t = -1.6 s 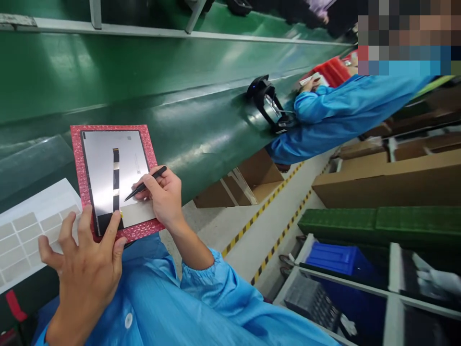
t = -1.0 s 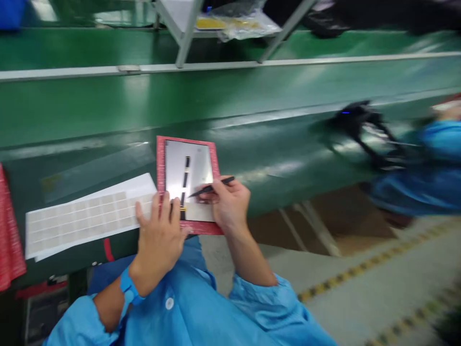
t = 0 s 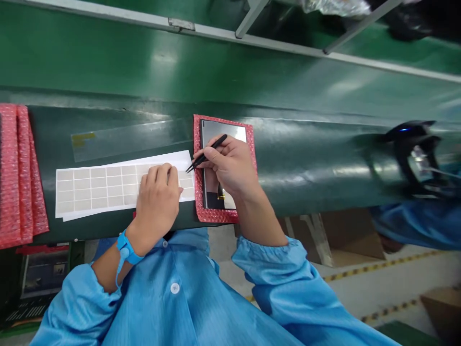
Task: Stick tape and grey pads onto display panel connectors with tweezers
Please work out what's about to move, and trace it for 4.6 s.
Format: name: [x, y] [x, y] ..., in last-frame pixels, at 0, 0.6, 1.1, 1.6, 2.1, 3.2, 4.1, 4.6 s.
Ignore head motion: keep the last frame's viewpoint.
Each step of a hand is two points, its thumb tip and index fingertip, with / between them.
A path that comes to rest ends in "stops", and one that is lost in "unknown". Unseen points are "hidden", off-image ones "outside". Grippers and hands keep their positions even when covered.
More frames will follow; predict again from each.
black tweezers: [207, 153] [213, 147] [208, 147] [244, 151] [258, 174] [261, 172] [255, 174] [256, 174]
small grey adhesive pad: [185, 175] [185, 175] [185, 175] [216, 177] [228, 200] [232, 197] [226, 199] [226, 198]
left hand: [178, 187]/[177, 172] [182, 184]/[179, 168] [182, 183]/[179, 166] [181, 181]/[180, 168] [220, 208]/[222, 196] [215, 209]/[222, 199] [214, 208]/[222, 199] [217, 207]/[226, 197]
right hand: [203, 147]/[209, 148] [204, 141]/[211, 144] [194, 144]/[205, 144] [245, 142]/[242, 146] [249, 167]/[255, 169] [252, 163]/[258, 169] [242, 167]/[250, 171] [243, 167]/[253, 170]

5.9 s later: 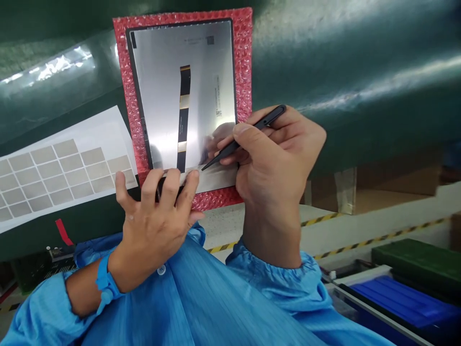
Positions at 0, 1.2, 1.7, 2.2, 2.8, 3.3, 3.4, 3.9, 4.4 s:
black tweezers: [243, 137] hidden hidden outside hidden hidden hidden hidden hidden
display panel on pink bubble wrap: [187, 111] [192, 155] hidden outside outside outside outside outside hidden
left hand: [195, 207]/[192, 176] [181, 161]/[163, 173] unknown

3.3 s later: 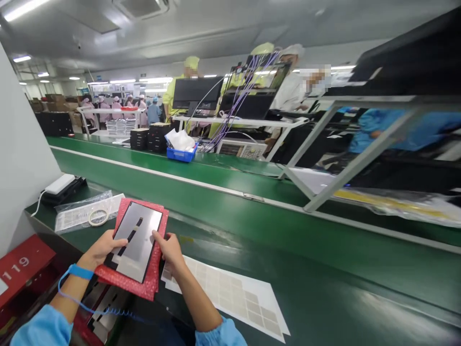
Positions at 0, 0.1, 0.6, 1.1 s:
display panel on pink bubble wrap: [135, 240] [132, 244] [138, 237] [161, 215]
stack of display panels in pink bubble wrap: [135, 255] [130, 258] [135, 253] [148, 237]
left hand: [134, 243]/[131, 240] [129, 242]/[130, 238] [132, 240]/[132, 225] [116, 206]/[143, 211]
right hand: [147, 231]/[151, 234] [143, 235]/[143, 235] [144, 239]/[145, 221] [171, 219]/[166, 210]

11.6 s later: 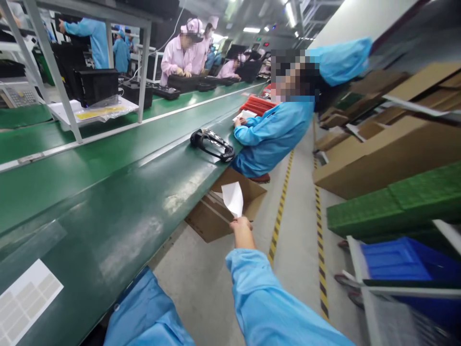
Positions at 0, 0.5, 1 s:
sheet of grey pads: [23, 303] [23, 303] outside

